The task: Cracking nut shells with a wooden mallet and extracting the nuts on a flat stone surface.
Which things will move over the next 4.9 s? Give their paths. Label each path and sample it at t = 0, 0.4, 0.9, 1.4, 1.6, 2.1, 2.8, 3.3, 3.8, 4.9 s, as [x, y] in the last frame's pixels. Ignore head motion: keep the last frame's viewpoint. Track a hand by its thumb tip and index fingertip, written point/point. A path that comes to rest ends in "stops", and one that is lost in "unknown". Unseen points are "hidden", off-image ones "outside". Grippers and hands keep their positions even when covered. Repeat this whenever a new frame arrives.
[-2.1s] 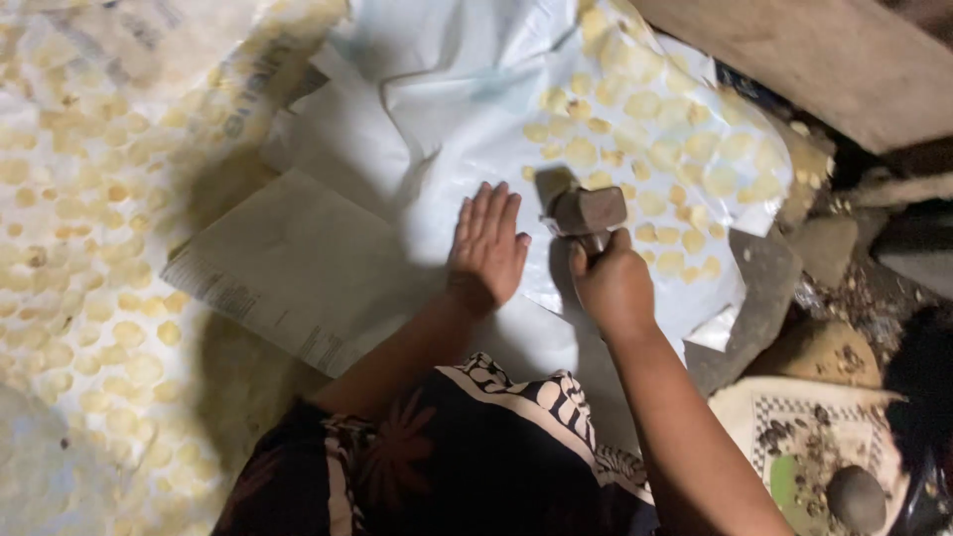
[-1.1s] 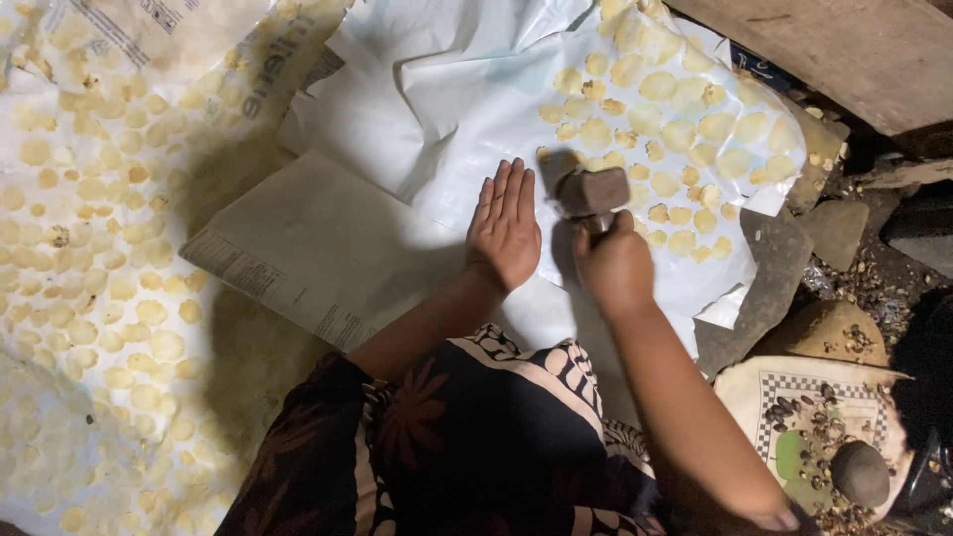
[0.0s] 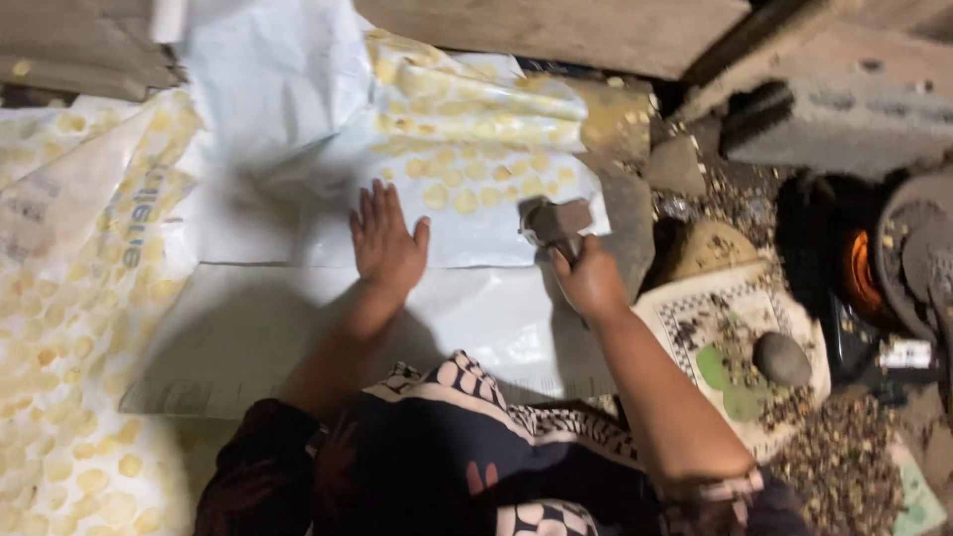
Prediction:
left hand: [427, 230]/[390, 192] [412, 237]/[381, 194] [603, 337]/[603, 242] [627, 401]/[622, 338] [612, 397]/[605, 334] [592, 396]/[588, 333] [586, 396]/[579, 332] [588, 398]/[575, 332] [588, 400]/[582, 335] [688, 356]/[711, 346]
right hand: [557, 258]/[582, 252] [800, 329]/[814, 321] outside outside outside outside/[943, 373] outside outside outside [783, 404]/[795, 395]

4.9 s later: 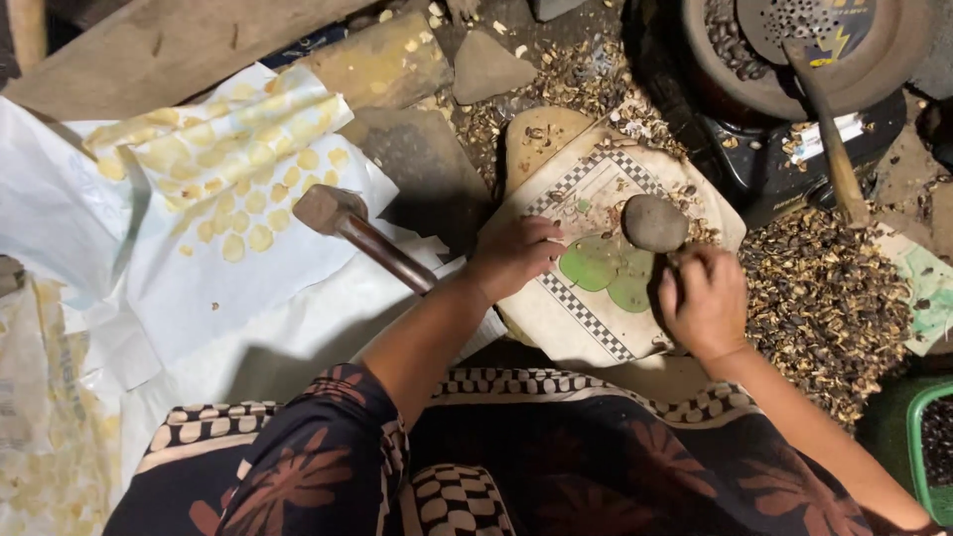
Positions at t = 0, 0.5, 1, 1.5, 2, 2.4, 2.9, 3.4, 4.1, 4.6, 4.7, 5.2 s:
round grey stone: [654, 223] [647, 238] [640, 239] [609, 244] [610, 229] [606, 237] [600, 214] [607, 210] [601, 212] [578, 218] [596, 206] [577, 208]
left hand: [550, 271]/[562, 252] [580, 251]/[583, 238] [600, 251]/[595, 242] [576, 241]/[580, 227] [559, 239]/[565, 222] [577, 243]/[572, 230] [551, 245]/[554, 226] [573, 239]/[565, 225] [558, 238]/[558, 224] [553, 242]/[548, 228] [552, 242]/[548, 227] [556, 235]/[551, 223]
right hand: [666, 274]/[673, 258] [640, 251]/[661, 211] [633, 257]/[650, 216] [607, 263]/[613, 225] [601, 251]/[607, 214] [600, 259]/[602, 223] [596, 233]/[606, 197] [604, 237]/[614, 196] [596, 227]/[619, 194] [577, 230]/[589, 202] [593, 213]/[605, 183] [578, 226]/[583, 193]

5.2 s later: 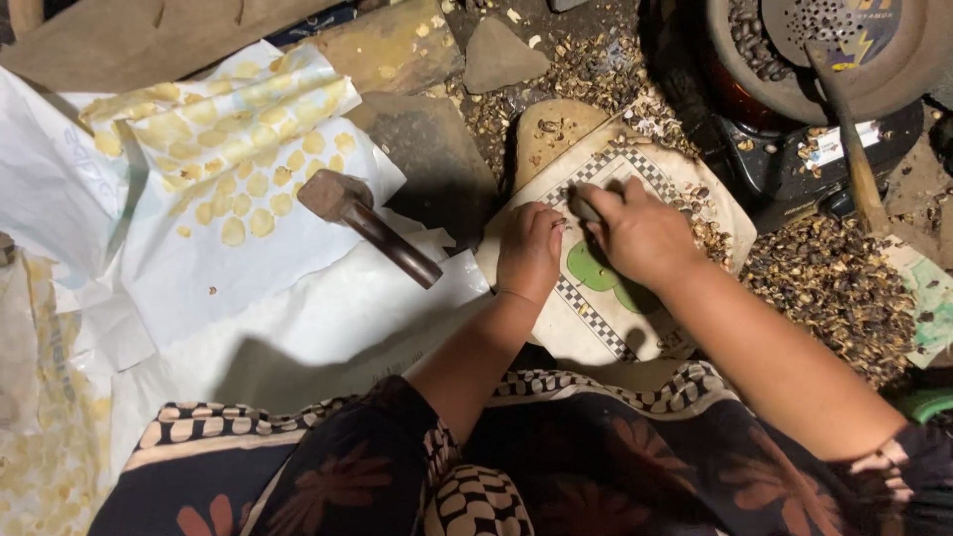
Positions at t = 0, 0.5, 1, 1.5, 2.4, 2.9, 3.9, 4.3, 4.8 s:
round grey stone: [590, 204] [585, 227] [605, 224] [595, 213] [591, 206] [583, 214] [607, 186] stops
left hand: [566, 231]/[562, 219] [556, 233]/[561, 219] [562, 244]/[555, 225] [545, 247]/[546, 231] [541, 228]/[540, 216] [549, 240]/[522, 200] [552, 243]/[547, 210] [586, 261]/[592, 242] [595, 259]/[597, 251]
right hand: [591, 222]/[597, 188] [587, 250]/[583, 210] [599, 246]/[608, 211] [592, 226]/[605, 195] [586, 226]/[599, 193] [577, 240]/[577, 203] [641, 220]/[624, 187] [658, 248]/[641, 233] [612, 260]/[612, 254]

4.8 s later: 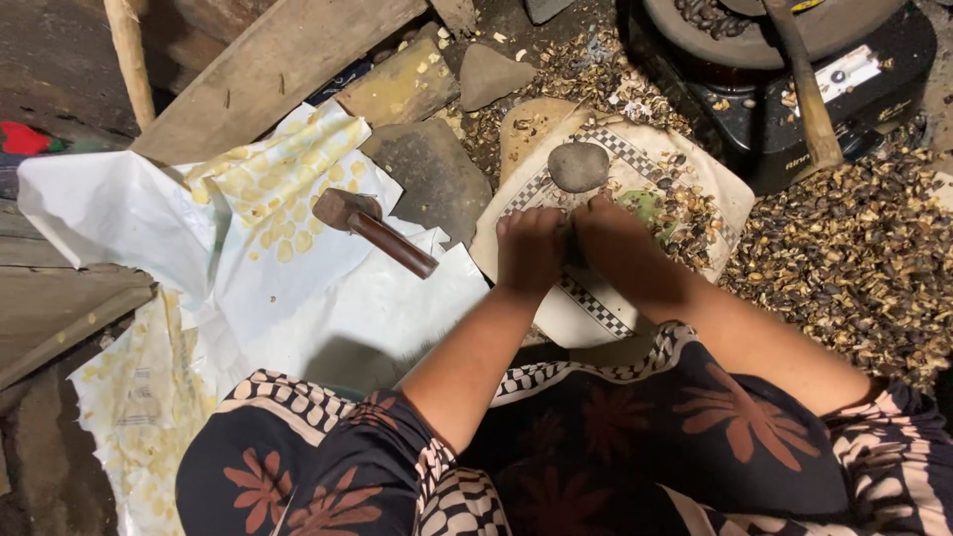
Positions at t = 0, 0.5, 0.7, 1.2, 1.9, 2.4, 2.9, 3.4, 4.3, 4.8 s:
left hand: [557, 230]/[559, 222] [554, 230]/[550, 238] [553, 235]/[550, 242] [554, 232]/[557, 243] [559, 232]/[564, 228] [537, 229]/[538, 222] [550, 222]/[553, 216] [556, 213]/[560, 212] [543, 226]/[561, 230] [531, 231]/[541, 240]
right hand: [586, 232]/[585, 227] [601, 238]/[605, 224] [606, 224]/[611, 216] [595, 231]/[614, 230] [619, 219]/[629, 228] [613, 205]/[612, 215] [584, 220]/[591, 215] [586, 217]/[589, 226] [551, 240]/[540, 238] [566, 247]/[560, 241]

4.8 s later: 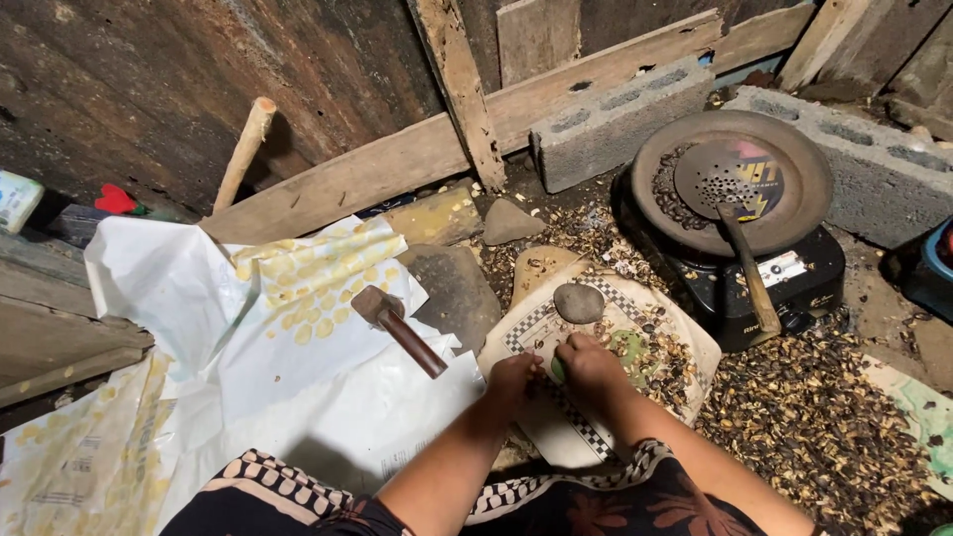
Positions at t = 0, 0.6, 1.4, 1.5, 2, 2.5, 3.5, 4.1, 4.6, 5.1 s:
square-headed hammer with brown handle: [395, 325] [395, 325] [395, 325] [395, 325] [390, 317] [343, 268] [362, 313] [347, 330] [333, 329] [320, 307]
handful of pale yellow nut kernels: [535, 366] [548, 357] [285, 344] [236, 365] hidden hidden hidden hidden hidden hidden
left hand: [533, 352]/[540, 361] [548, 335]/[558, 347] [288, 323]/[308, 319] [230, 333]/[253, 341] [325, 338]/[330, 331] [350, 324]/[352, 320] [309, 351]/[305, 340] [301, 355]/[297, 347] [280, 370]/[278, 363] [309, 360]/[308, 351]
right hand: [568, 367]/[563, 361] [594, 351]/[597, 345] [441, 423]/[451, 392] [409, 423]/[419, 394] [372, 333]/[394, 310] [319, 285]/[334, 276] [345, 326]/[365, 310] [336, 345]/[352, 327] [320, 335]/[335, 313] [291, 327]/[307, 325]

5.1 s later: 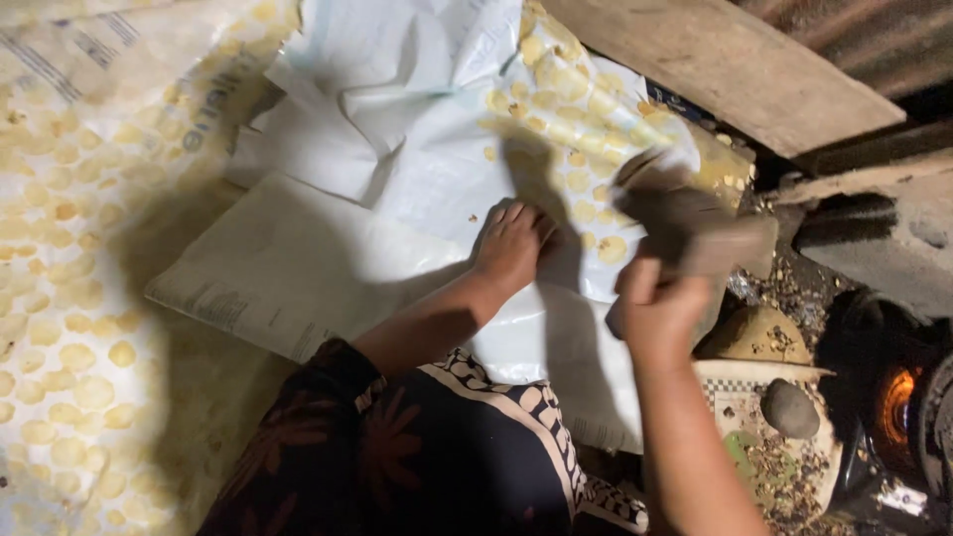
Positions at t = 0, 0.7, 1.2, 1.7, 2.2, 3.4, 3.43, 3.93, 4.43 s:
square-headed hammer with brown handle: [685, 261] [592, 241] [562, 245] [717, 204] [544, 219] [528, 194] [524, 194] [593, 279] [586, 274]
left hand: [533, 240]/[538, 228] [515, 232]/[520, 226] [482, 235]/[490, 223] [498, 224]/[495, 214] [458, 225]/[458, 221] [445, 218]/[452, 196] [446, 218]/[453, 196] [446, 224]/[457, 206] [396, 424]/[399, 417]
right hand: [632, 248]/[634, 252] [578, 243]/[594, 246] [543, 247]/[568, 243] [656, 204]/[653, 211] [522, 224]/[542, 234] [506, 206]/[530, 206] [507, 207]/[532, 208] [585, 301]/[614, 290] outside

